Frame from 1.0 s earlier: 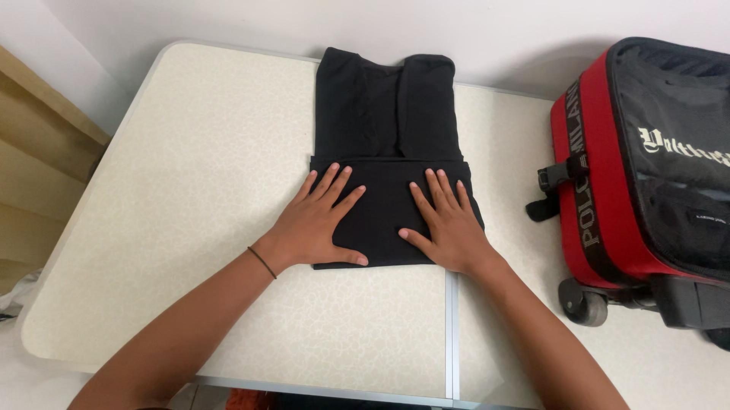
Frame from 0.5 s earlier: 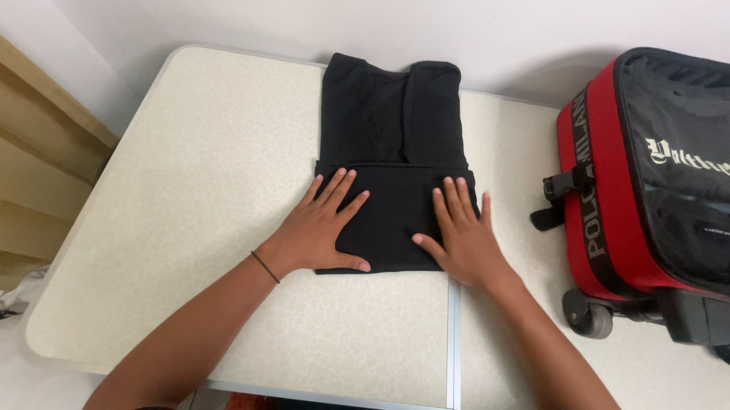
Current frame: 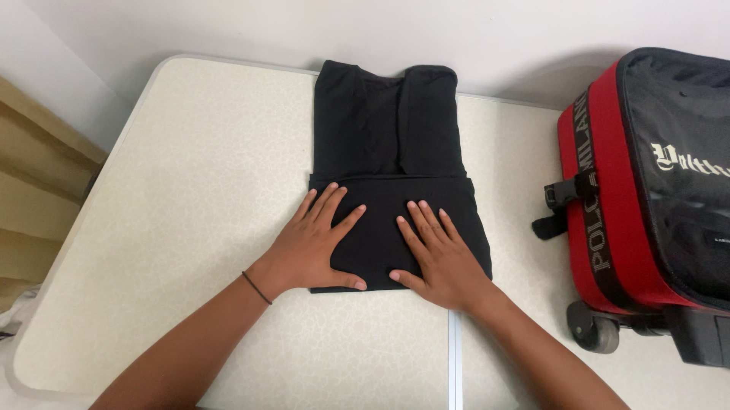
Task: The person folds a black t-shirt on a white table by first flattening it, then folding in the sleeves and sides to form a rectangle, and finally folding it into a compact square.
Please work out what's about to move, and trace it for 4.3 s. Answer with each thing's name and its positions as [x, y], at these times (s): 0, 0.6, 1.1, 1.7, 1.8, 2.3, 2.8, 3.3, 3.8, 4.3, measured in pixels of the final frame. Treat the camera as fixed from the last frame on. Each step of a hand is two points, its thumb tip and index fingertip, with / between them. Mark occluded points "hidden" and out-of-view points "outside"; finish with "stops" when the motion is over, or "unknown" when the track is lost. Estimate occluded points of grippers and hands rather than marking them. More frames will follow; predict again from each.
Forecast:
left hand: [364, 292]/[361, 207] [359, 290]/[357, 208] [333, 213]/[322, 191] [329, 204]/[321, 192] [329, 204]/[318, 186] [326, 200]/[313, 182] [326, 196]/[312, 175] [322, 192]/[312, 173] [327, 184]/[310, 167] [315, 177]/[310, 160]
right hand: [391, 273]/[402, 218] [427, 267]/[446, 211] [448, 240]/[469, 210] [469, 218]/[484, 210] [468, 203]/[489, 197] [461, 180]/[469, 191] [470, 172]/[473, 179] [471, 169]/[459, 171] [468, 175]/[470, 183] [473, 171]/[462, 178]

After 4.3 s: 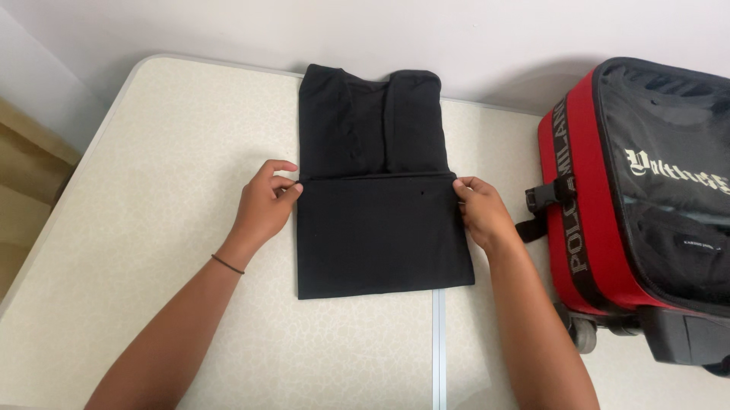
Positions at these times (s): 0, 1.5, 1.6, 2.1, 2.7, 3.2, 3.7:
left hand: [300, 186]/[296, 170] [331, 208]/[307, 217] [331, 207]/[307, 217] [332, 208]/[307, 217] [350, 238]/[338, 217] [356, 278]/[357, 213] [350, 267]/[352, 213]
right hand: [456, 180]/[446, 186] [462, 222]/[472, 201] [460, 222]/[472, 204] [461, 232]/[467, 239] [452, 235]/[459, 213] [416, 263]/[426, 218] [437, 259]/[434, 229]

